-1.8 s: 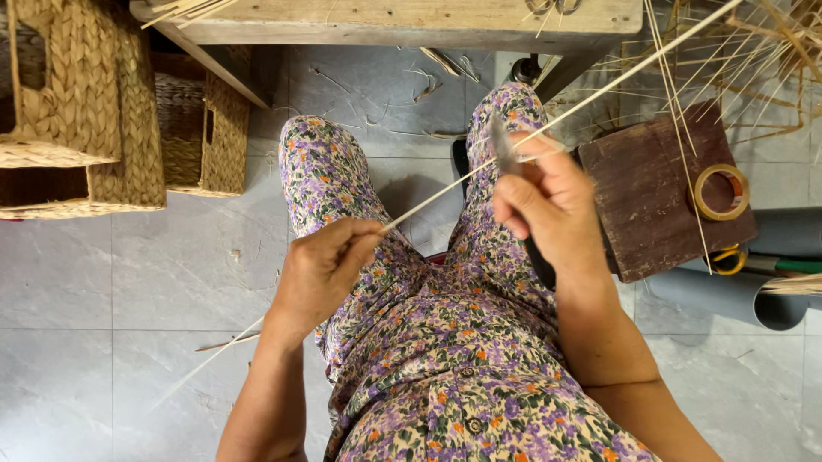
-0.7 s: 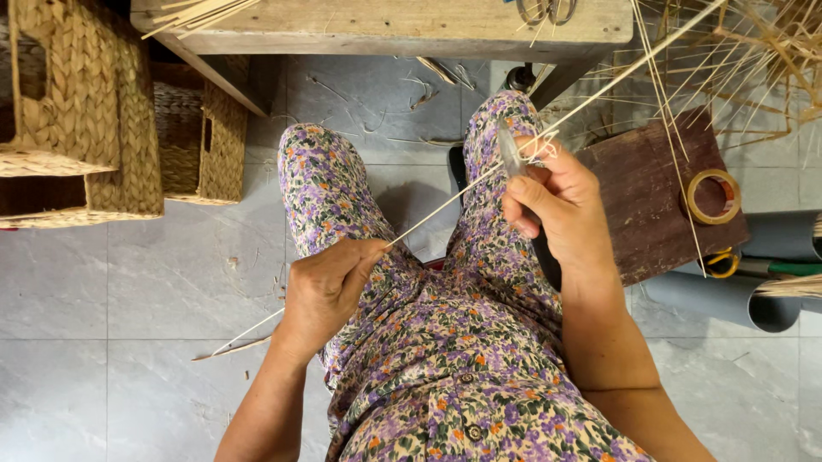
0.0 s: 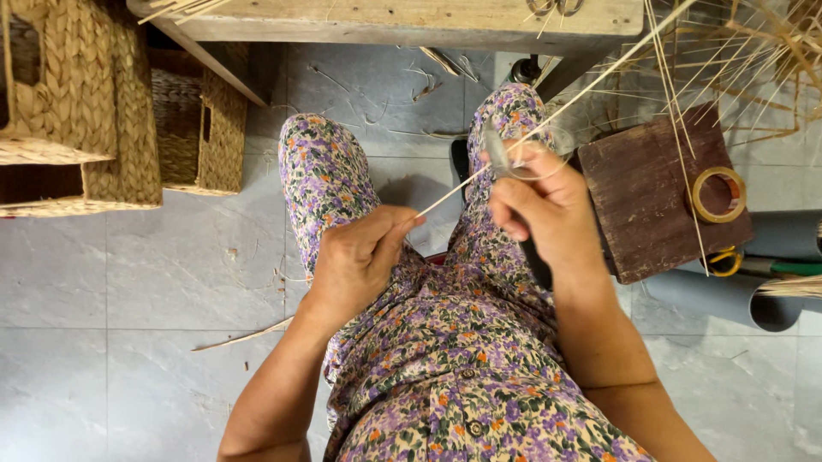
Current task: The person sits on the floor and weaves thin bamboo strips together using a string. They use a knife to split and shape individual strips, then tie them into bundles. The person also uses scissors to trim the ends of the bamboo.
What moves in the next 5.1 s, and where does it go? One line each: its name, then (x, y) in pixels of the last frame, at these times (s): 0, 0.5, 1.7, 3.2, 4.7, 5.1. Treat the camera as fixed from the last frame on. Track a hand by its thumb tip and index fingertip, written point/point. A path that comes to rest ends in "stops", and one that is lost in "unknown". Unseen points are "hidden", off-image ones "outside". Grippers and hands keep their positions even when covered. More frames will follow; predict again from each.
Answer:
long thin bamboo strip: (478, 173) (489, 166) (453, 193) (448, 189) (423, 186) (404, 178)
black-handled knife: (516, 205) (561, 180) (538, 203) (499, 214) (517, 215) (488, 273)
left hand: (411, 223)/(417, 218) (353, 250)/(359, 242) (373, 255)/(380, 229) (412, 222)/(418, 221) (376, 227)/(378, 218) (382, 210)/(389, 201)
right hand: (493, 185)/(484, 161) (555, 148)/(551, 126) (527, 169)/(522, 142) (485, 194)/(482, 152) (493, 199)/(481, 150) (484, 280)/(452, 247)

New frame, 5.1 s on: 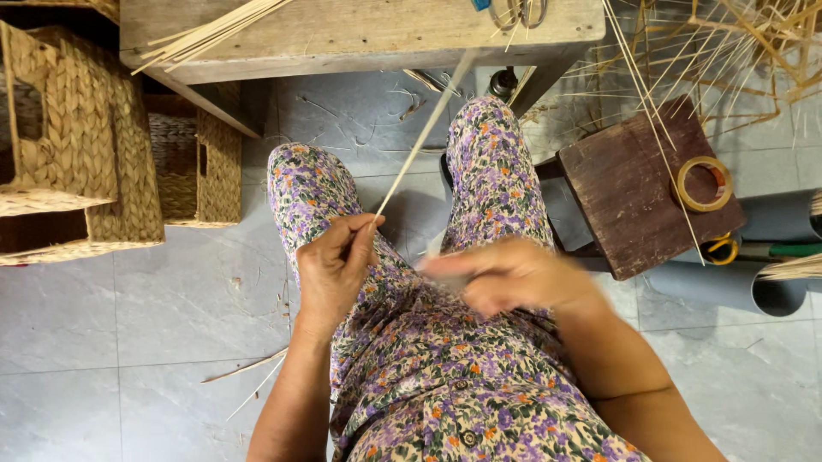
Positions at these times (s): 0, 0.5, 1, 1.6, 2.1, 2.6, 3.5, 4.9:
long thin bamboo strip: (389, 195) (385, 194) (428, 207) (445, 210) (418, 202) (441, 213) (440, 214) (451, 196)
black-handled knife: (478, 280) (557, 215) (486, 245) (505, 223) (525, 229) (517, 220) (533, 211) (488, 233)
left hand: (371, 227)/(377, 218) (368, 225)/(375, 219) (407, 228)/(413, 224) (400, 244)/(408, 247) (385, 240)/(393, 241) (393, 249)/(400, 253) (394, 247)/(401, 251) (406, 235)/(415, 235)
right hand: (475, 287)/(441, 258) (540, 188)/(541, 162) (462, 233)/(449, 179) (486, 202)/(474, 181) (514, 199)/(507, 150) (502, 193)/(486, 169) (520, 176)/(506, 154) (465, 217)/(452, 184)

